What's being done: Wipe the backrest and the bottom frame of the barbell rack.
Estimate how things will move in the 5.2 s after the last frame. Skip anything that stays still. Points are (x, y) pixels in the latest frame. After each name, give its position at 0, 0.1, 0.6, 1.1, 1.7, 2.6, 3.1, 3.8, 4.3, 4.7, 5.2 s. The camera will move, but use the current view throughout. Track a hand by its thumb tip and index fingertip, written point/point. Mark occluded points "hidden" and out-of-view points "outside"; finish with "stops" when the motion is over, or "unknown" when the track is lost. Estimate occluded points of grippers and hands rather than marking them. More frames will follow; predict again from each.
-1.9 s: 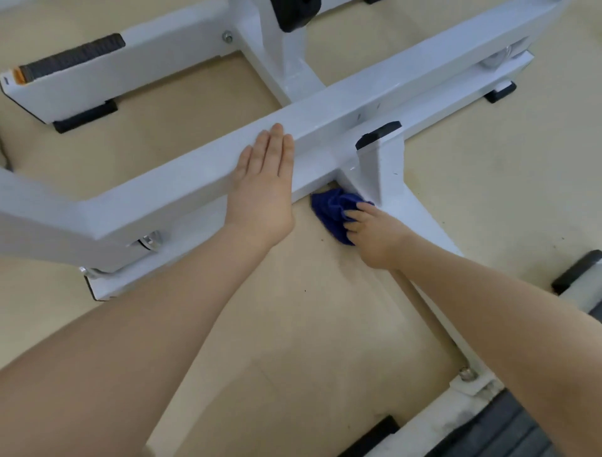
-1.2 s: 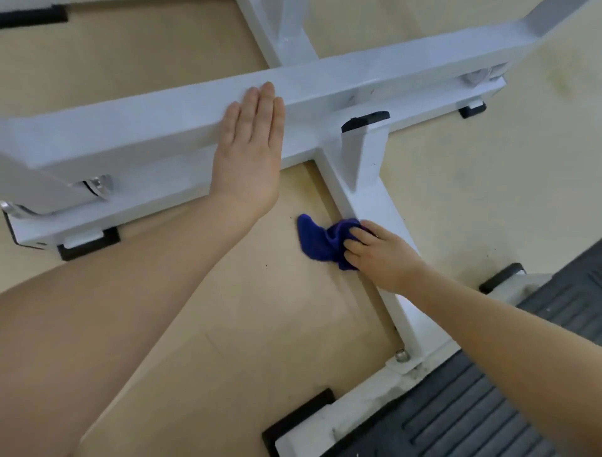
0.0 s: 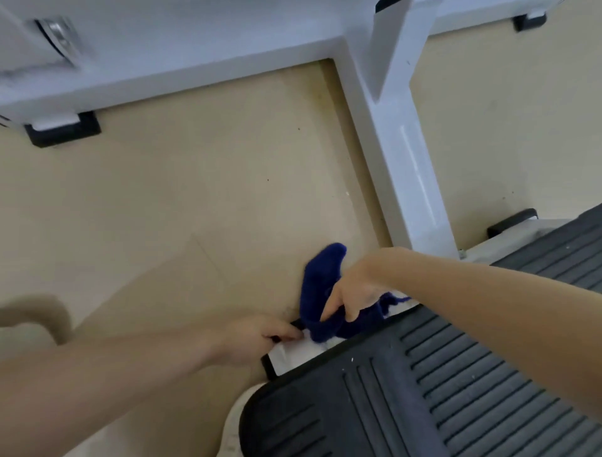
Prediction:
dark blue towel: (335, 297) (348, 285) (319, 302) (369, 281) (346, 236) (281, 105) hidden hidden hidden hidden hidden
left hand: (272, 338)/(302, 332) (274, 338)/(300, 335) (258, 341)/(282, 346) (258, 315)/(282, 316) (291, 267)/(316, 259) (265, 96)/(275, 74) unknown
right hand: (353, 310)/(332, 327) (368, 306)/(357, 310) (332, 312)/(305, 321) (394, 290)/(367, 301) (390, 244)/(379, 246) (300, 101)/(277, 65) unknown

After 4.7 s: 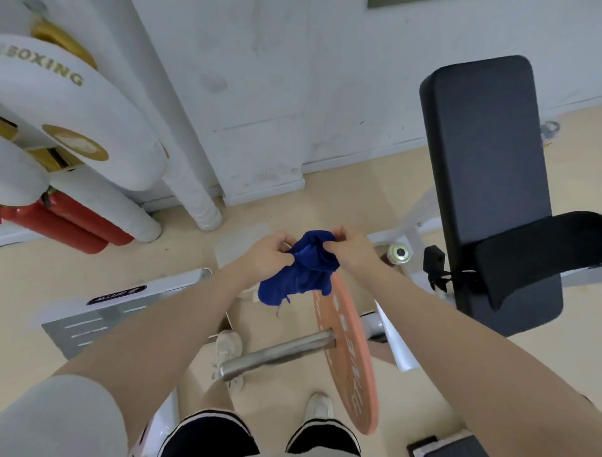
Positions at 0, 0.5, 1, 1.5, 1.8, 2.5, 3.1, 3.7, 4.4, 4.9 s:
dark blue towel: (301, 267) (298, 215) (335, 234) (344, 211) (342, 204) (357, 234) (374, 235) (375, 234) (374, 232) (355, 240)
left hand: (287, 260)/(299, 250) (286, 208)/(296, 204) (340, 218)/(342, 221) (350, 198)/(350, 200) (348, 196)/(358, 197) (328, 226)/(335, 228) (352, 242)/(356, 235) (349, 246)/(357, 239) (340, 237)/(344, 235) (334, 225)/(335, 229)
right hand: (329, 245)/(328, 245) (326, 220)/(325, 221) (346, 245)/(355, 235) (352, 211)/(357, 205) (338, 201)/(348, 200) (352, 235)/(361, 234) (365, 236)/(371, 233) (368, 239)/(376, 233) (363, 231)/(364, 235) (337, 238)/(337, 241)

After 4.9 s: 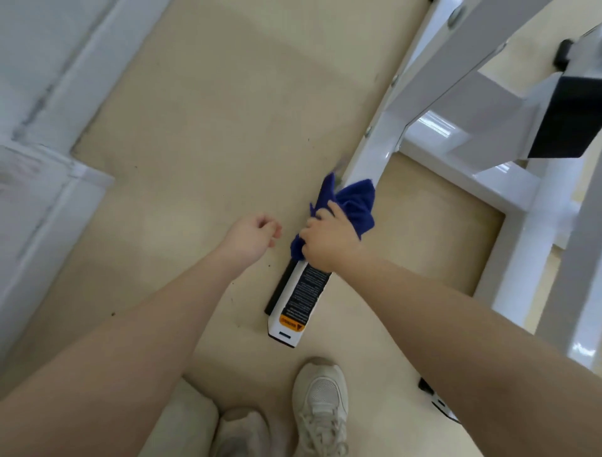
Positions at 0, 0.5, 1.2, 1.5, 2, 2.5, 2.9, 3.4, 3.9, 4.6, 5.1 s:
dark blue towel: (340, 209) (328, 227) (323, 225) (358, 187) (371, 183) (404, 160) (474, 115) (454, 149) (464, 149) (376, 197) (335, 278)
left hand: (273, 222)/(282, 231) (259, 247)/(266, 244) (280, 233)/(288, 226) (320, 238)/(320, 216) (341, 206)/(337, 177) (341, 214)/(342, 179) (339, 217)/(343, 182) (458, 69)/(492, 49) (448, 70)/(481, 44) (337, 207)/(335, 193) (338, 218)/(333, 197)
right hand: (302, 241)/(304, 241) (291, 266)/(293, 259) (310, 239)/(303, 222) (346, 220)/(372, 202) (359, 202)/(367, 194) (411, 143)/(412, 144) (505, 88)/(501, 93) (460, 142)/(473, 141) (457, 149)/(472, 147) (363, 211)/(360, 201) (333, 295)/(323, 271)

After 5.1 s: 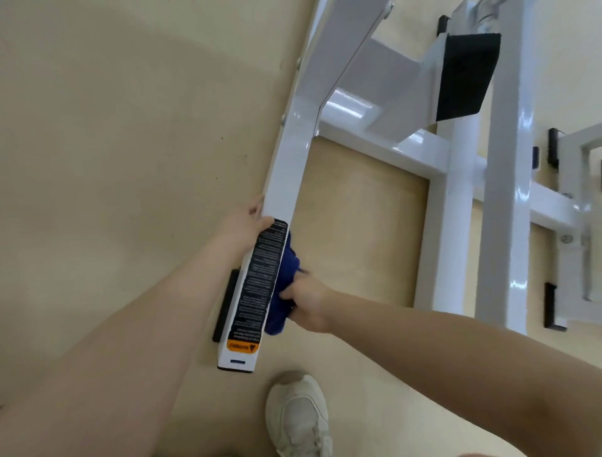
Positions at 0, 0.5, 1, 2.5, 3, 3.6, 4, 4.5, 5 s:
dark blue towel: (283, 281) (288, 268) (308, 163) (391, 223) (403, 263) (411, 268) (400, 345) (411, 313) (413, 286)
left hand: (272, 216)/(262, 195) (266, 233)/(262, 200) (293, 189)/(297, 148) (323, 222)/(339, 191) (287, 278)/(305, 231) (297, 289)/(314, 261) (311, 293)/(330, 273) (287, 292)/(293, 251) (263, 269)/(281, 240)
right hand: (285, 300)/(268, 277) (290, 282)/(280, 258) (306, 168)/(307, 152) (412, 239)/(401, 235) (439, 285)/(426, 278) (432, 300)/(423, 290) (435, 377)/(423, 377) (439, 346)/(417, 331) (435, 304)/(424, 280)

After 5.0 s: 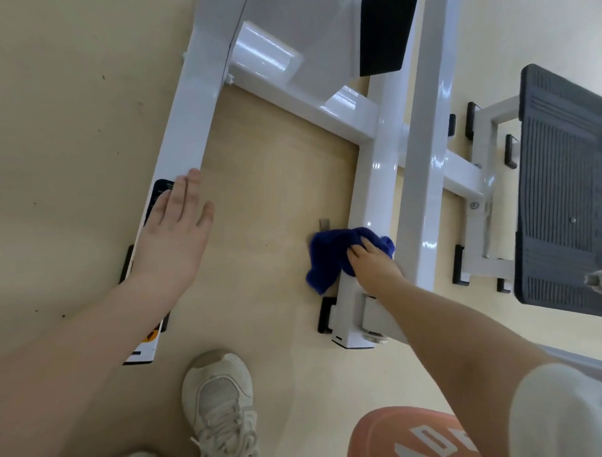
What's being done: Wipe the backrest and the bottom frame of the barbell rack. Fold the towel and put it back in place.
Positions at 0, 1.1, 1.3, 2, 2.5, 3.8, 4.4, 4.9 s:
dark blue towel: (340, 253) (370, 248) (394, 168) (352, 283) (243, 31) hidden hidden hidden
left hand: (169, 243)/(191, 209) (236, 219)/(254, 178) (210, 235)/(232, 193) (241, 217)/(259, 188) unknown
right hand: (359, 270)/(350, 247) (403, 264)/(387, 257) (416, 195)/(400, 182) (360, 265)/(360, 269) outside unknown

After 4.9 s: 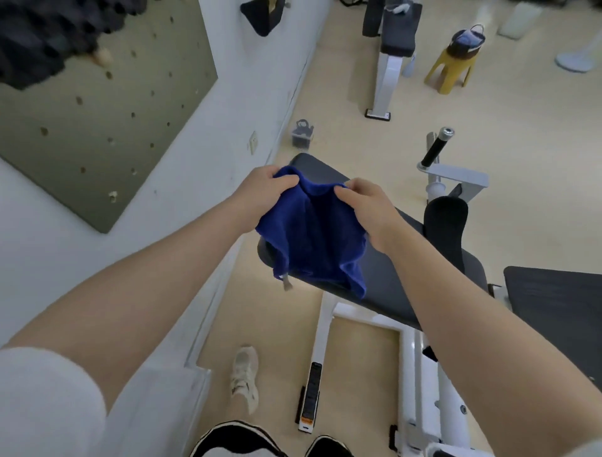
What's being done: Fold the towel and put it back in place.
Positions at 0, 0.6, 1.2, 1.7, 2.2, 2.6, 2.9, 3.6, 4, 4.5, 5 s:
dark blue towel: (315, 231) (305, 162) (350, 104) (336, 82) (368, 58) (397, 17) (421, 8) outside outside outside (421, 18)
left hand: (294, 179)/(300, 183) (314, 114)/(322, 115) (351, 96)/(366, 91) (341, 72)/(352, 71) (366, 52)/(372, 50) (402, 9)/(402, 7) outside outside outside outside (419, 21)/(421, 19)
right hand: (336, 187)/(340, 197) (332, 121)/(329, 121) (364, 100)/(361, 101) (352, 72)/(348, 67) (378, 50)/(374, 48) (415, 11)/(412, 9) (432, 2)/(432, 6) outside outside outside (422, 15)/(423, 12)

